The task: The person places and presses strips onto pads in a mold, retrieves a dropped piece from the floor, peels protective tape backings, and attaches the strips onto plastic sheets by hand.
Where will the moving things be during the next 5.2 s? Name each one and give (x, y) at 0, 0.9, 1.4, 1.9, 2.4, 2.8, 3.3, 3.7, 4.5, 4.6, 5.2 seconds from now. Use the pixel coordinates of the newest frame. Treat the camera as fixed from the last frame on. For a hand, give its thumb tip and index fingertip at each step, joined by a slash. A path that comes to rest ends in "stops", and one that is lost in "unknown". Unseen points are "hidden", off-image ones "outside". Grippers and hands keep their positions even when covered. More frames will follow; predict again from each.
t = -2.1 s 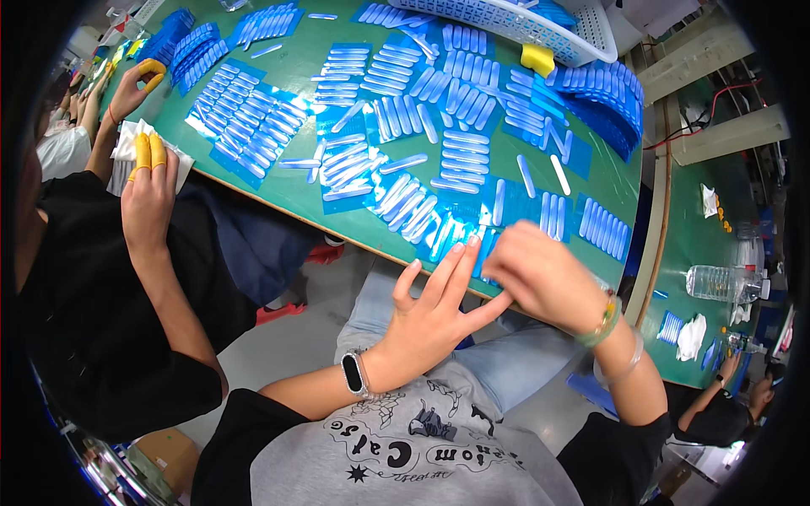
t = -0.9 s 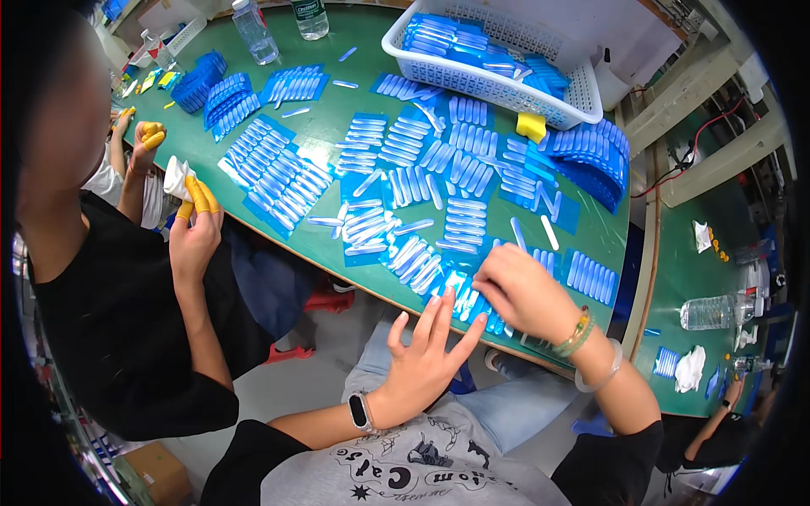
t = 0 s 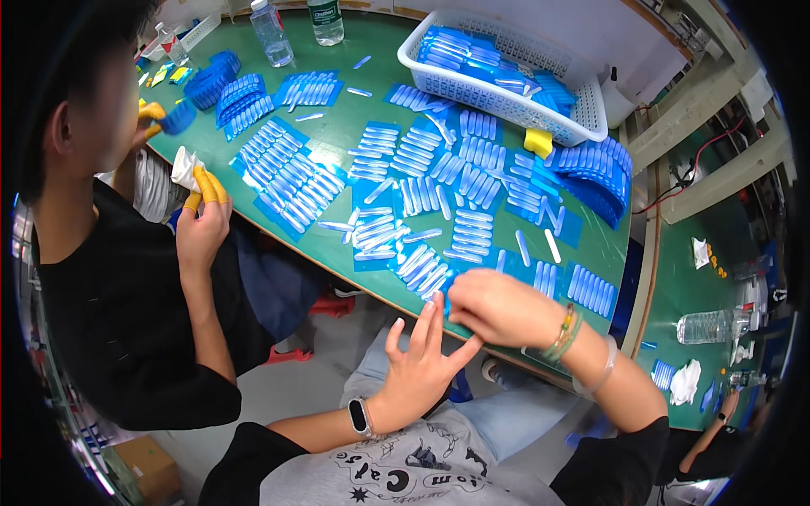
blue plastic sheet with strips: (451, 304) (451, 304) (451, 304) (451, 304) (451, 304) (508, 331) (595, 311) (607, 290) (599, 297) stops
small teal scraper: hidden hidden hidden hidden (555, 285) (567, 357) hidden hidden (539, 244) (559, 246) (594, 247)
blue plastic sheet with strips: (529, 272) (529, 272) (529, 272) (529, 272) (529, 272) (529, 272) (529, 272) (529, 272) (529, 272) (558, 279) (597, 265)
pale blue rounded strip: (523, 248) (523, 248) (523, 248) (523, 248) (523, 248) (523, 248) (523, 248) (523, 248) (518, 250) (523, 262) (551, 176)
left hand: (446, 352)/(481, 328) (445, 346)/(485, 330) (439, 344)/(485, 327) (439, 346)/(482, 327) (446, 350)/(467, 313) (456, 347)/(466, 328) (531, 282)/(541, 257) (490, 279)/(505, 250) (492, 287)/(514, 244) (492, 285)/(519, 240) (527, 275)/(525, 172)
right hand: (460, 312)/(467, 304) (460, 297)/(467, 290) (470, 305)/(477, 295) (476, 310)/(485, 305) (532, 302)/(540, 279) (539, 339)/(544, 328) (603, 311)/(604, 309) (604, 289)/(610, 274) (526, 261)/(520, 237) (534, 259)/(533, 241) (547, 264)/(552, 196)

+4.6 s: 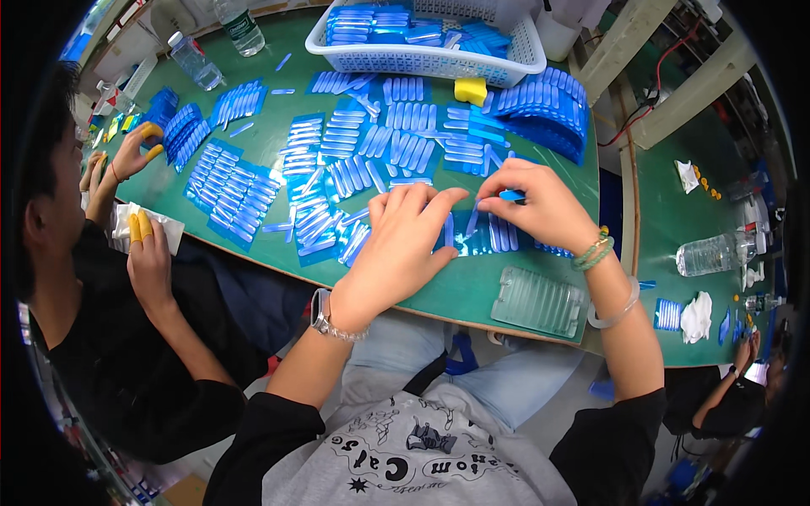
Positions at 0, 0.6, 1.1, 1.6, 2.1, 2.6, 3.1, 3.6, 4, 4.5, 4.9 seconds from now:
small teal scraper: (511, 195) (542, 188) (576, 207) (600, 234) (591, 243) (629, 249) (543, 272) (546, 204) (567, 270) (572, 271) (579, 285)
blue plastic sheet with strips: (481, 234) (468, 204) (480, 221) (502, 218) (509, 234) (490, 243) (465, 259) (437, 245) (469, 246) (488, 285) (464, 243)
pale blue rounded strip: (473, 220) (466, 120) (510, 107) (508, 209) (507, 231) (494, 223) (466, 261) (438, 236) (470, 230) hidden hidden
pale blue rounded strip: (505, 194) (505, 194) (505, 194) (505, 194) (505, 194) (505, 194) (505, 194) (514, 193) (516, 247) (541, 176) (504, 256)
left hand: (447, 251)/(461, 198) (467, 234)/(440, 124) (476, 209)/(417, 129) (489, 244)/(483, 181) (498, 261)/(496, 193) (478, 242)/(466, 194) (465, 264)/(420, 204) (430, 247)/(413, 217) (454, 262)/(438, 207) (463, 286)/(450, 193) (475, 266)/(445, 190)
right hand: (487, 215)/(482, 195) (486, 218)/(480, 141) (499, 208)/(526, 125) (550, 216)/(545, 211) (537, 233)/(540, 232) (576, 212)/(584, 193) (484, 272)/(504, 208) (523, 207)/(526, 205) (527, 268)/(524, 262) (521, 291)/(534, 199) (529, 270)/(532, 221)

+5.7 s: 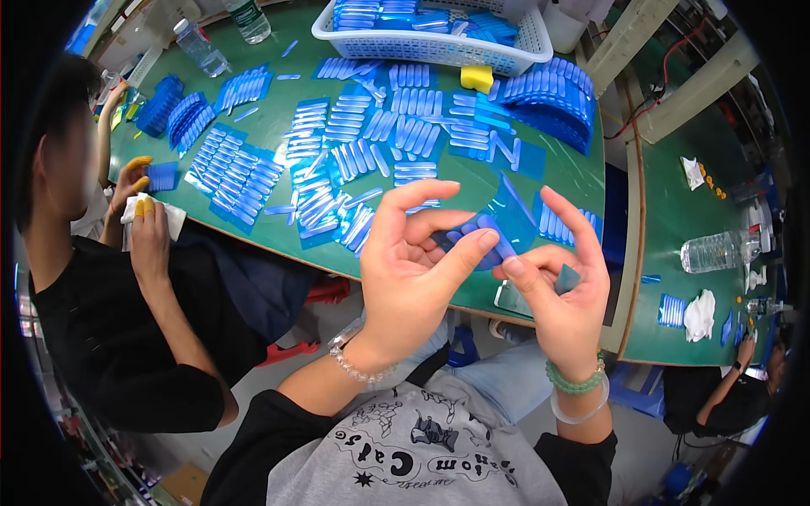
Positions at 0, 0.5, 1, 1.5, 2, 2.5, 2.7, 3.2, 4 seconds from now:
small teal scraper: (566, 278) (567, 276) (576, 277) (573, 278) (532, 158) (550, 164) (577, 204) (594, 261) (589, 253)
blue plastic sheet with strips: (496, 228) (499, 229) (507, 236) (503, 238) (439, 246) (432, 242) (446, 234) (500, 254) (498, 256)
pale blue rounded strip: (496, 237) (498, 239) (507, 250) (495, 248) hidden hidden hidden hidden hidden
pale blue rounded strip: hidden hidden hidden hidden hidden (514, 171) (530, 219) (508, 266) (502, 262)
blue sheet with a few strips: (514, 153) (514, 153) (514, 153) (514, 153) (503, 149) (488, 161) stops
left hand: (483, 242)/(446, 183) (486, 245)/(452, 189) (493, 243)/(458, 186) (495, 253)/(463, 195) (438, 261)/(410, 199) (432, 255)/(405, 191) (450, 252)/(421, 181) (494, 294)/(466, 192) (496, 285)/(473, 213)
right hand: (510, 264)/(547, 192) (508, 263)/(546, 192) (527, 263)/(543, 207) (517, 267)/(560, 197) (520, 161)/(520, 139) (521, 185)/(525, 172) (534, 222)/(534, 215) (529, 283)/(555, 169) (528, 276)/(546, 164)

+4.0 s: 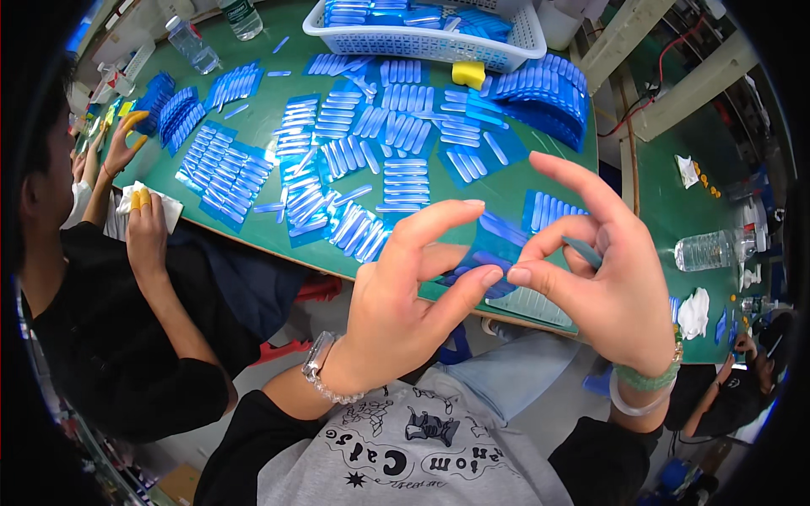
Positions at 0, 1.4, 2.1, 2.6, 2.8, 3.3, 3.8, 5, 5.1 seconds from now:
small teal scraper: (582, 252) (573, 253) (533, 137) (511, 121) (510, 118) (509, 126) (511, 117) (618, 257) (600, 283)
blue plastic sheet with strips: (489, 254) (467, 227) (425, 233) (423, 230) (428, 230) (436, 242) (433, 234) (474, 285) (474, 278)
pale blue rounded strip: (492, 261) (473, 238) hidden hidden hidden hidden hidden hidden hidden
pale blue rounded strip: hidden hidden hidden hidden hidden hidden hidden (561, 217) (532, 260)
left hand: (486, 285)/(463, 211) (455, 236)/(413, 168) (421, 248)/(391, 178) (420, 248)/(403, 191) (425, 253)/(407, 192) (427, 265)/(412, 206) (428, 260)/(411, 194) (485, 306)/(470, 202) (487, 298)/(465, 198)
right hand: (519, 275)/(539, 161) (519, 255)/(513, 233) (514, 138)/(520, 130) (492, 128)/(504, 126) (492, 127)/(503, 127) (506, 133)/(497, 121) (498, 132)/(506, 132) (564, 245)/(579, 219) (546, 279)/(565, 240)

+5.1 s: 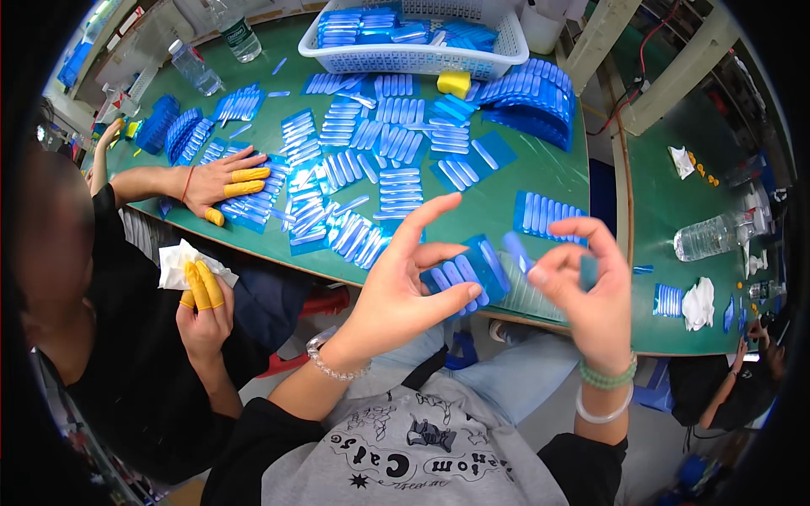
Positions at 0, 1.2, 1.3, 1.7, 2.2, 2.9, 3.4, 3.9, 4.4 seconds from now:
small teal scraper: (587, 272) (578, 299) (574, 284) (542, 272) (539, 268) (545, 252) hidden hidden hidden
blue plastic sheet with strips: (466, 276) (452, 237) (456, 237) (470, 250) (467, 245) (462, 236) (432, 244) (439, 259) (439, 259)
pale blue rounded strip: (519, 254) (459, 237) (463, 237) (476, 249) (471, 247) hidden hidden hidden hidden
left hand: (478, 293)/(453, 200) (444, 230)/(413, 182) (446, 231)/(412, 180) (459, 253)/(434, 212) (458, 252)/(441, 219) (426, 255)/(444, 236) (455, 320)/(449, 272) (445, 310)/(449, 269) unknown
right hand: (533, 271)/(550, 233) (533, 291)/(532, 252) (536, 272)/(528, 250) (498, 257)/(495, 276) (488, 263)/(491, 273) (505, 248)/(508, 230) (471, 235)/(475, 230) (480, 248)/(483, 238) (490, 247)/(495, 238)

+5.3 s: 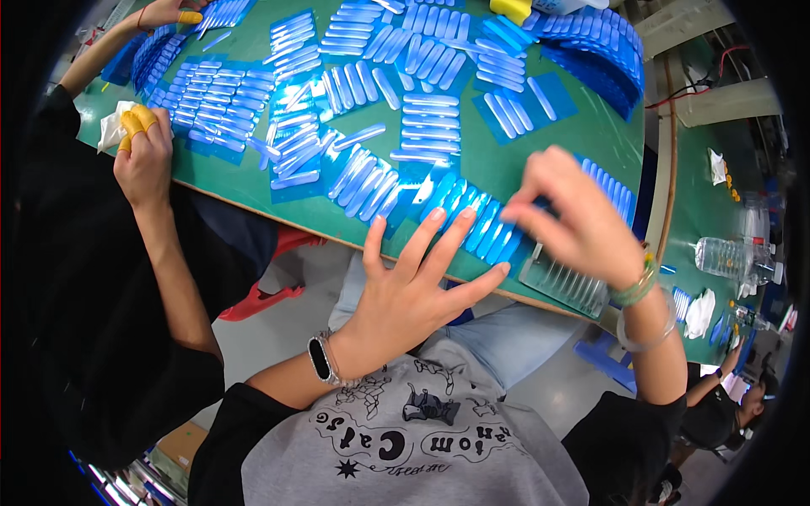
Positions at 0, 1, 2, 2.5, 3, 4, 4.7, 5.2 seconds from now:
small teal scraper: (544, 206) (536, 197) hidden hidden (502, 183) hidden (539, 157) (601, 234)
blue plastic sheet with strips: (476, 219) (476, 219) (476, 219) (476, 219) (476, 219) (476, 219) (476, 219) (471, 202)
left hand: (467, 298)/(495, 269) (469, 299)/(504, 276) (450, 288)/(491, 263) (452, 283)/(491, 257) (454, 283)/(490, 259) (452, 281)/(493, 255) (467, 298)/(497, 258) (499, 290)/(522, 265)
right hand: (514, 215)/(528, 208) (511, 202)/(527, 195) (492, 223)/(505, 211) (482, 196)/(497, 190) (479, 189)/(490, 179) (444, 207)/(458, 199) (506, 158)/(522, 155) (563, 229)/(578, 245)

